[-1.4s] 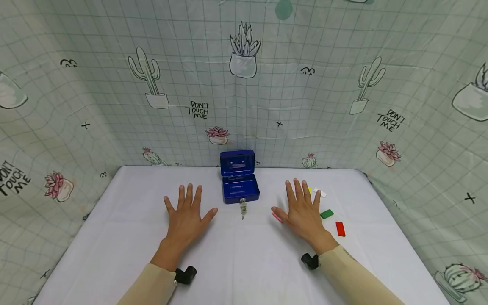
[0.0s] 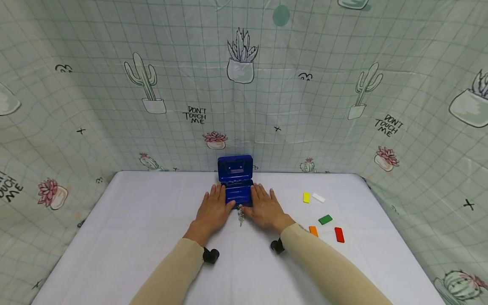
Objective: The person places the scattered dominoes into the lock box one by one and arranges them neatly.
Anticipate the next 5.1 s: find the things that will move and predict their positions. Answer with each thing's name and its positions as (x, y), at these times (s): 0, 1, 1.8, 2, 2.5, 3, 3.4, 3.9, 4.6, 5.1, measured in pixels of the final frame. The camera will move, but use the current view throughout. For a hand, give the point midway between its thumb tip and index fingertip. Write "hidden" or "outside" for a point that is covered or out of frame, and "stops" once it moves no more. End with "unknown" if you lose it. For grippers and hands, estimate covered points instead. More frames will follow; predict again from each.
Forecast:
blue metal lock box with keys: (237, 186) (234, 203) (232, 214) stops
left hand: (231, 193) (225, 211) (222, 225) stops

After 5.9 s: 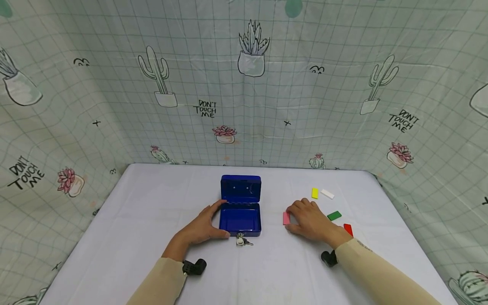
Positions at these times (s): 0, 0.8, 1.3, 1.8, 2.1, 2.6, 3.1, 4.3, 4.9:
pink domino: (286, 219) (284, 215) (276, 212) (260, 208) (248, 209) (235, 211) (231, 212) (227, 213) (225, 214)
right hand: (288, 218) (286, 213) (278, 210) (263, 209) (252, 209) (239, 211) (234, 212) (231, 213) (229, 215)

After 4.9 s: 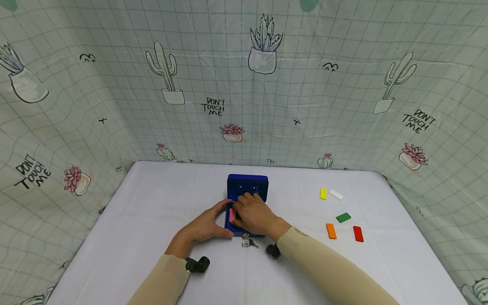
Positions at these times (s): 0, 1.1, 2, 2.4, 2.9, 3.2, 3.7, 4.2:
right hand: (236, 215) (234, 217) (238, 210) (244, 210) (259, 211) (271, 212) (298, 213) (327, 219)

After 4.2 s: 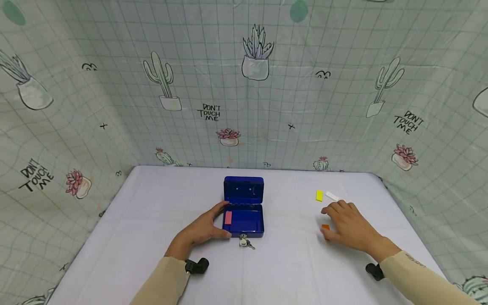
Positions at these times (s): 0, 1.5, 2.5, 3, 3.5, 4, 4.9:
orange domino: (325, 228) (324, 229) (315, 222) (310, 217) (300, 211) (286, 209) (250, 209)
right hand: (322, 220) (325, 228) (317, 221) (313, 217) (302, 211) (288, 209) (254, 210)

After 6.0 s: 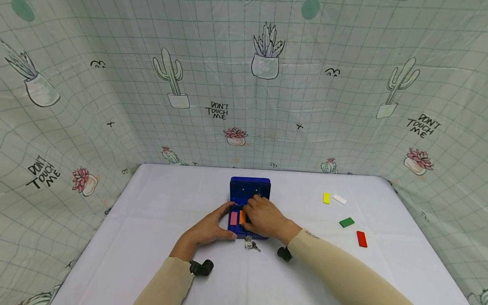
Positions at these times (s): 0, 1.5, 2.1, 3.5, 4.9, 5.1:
right hand: (246, 217) (244, 219) (243, 218) (264, 215) (342, 223) (351, 229)

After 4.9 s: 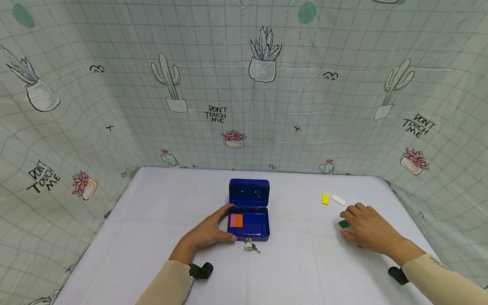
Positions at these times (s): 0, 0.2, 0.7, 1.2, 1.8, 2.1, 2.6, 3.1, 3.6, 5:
red domino: hidden (360, 237) (360, 237) (360, 238) (358, 234) (353, 233) (340, 228) (326, 224) (308, 220) (266, 215)
right hand: (341, 223) (350, 229) (360, 237) (360, 237) (358, 235) (354, 232) (342, 227) (327, 222) (311, 219) (269, 213)

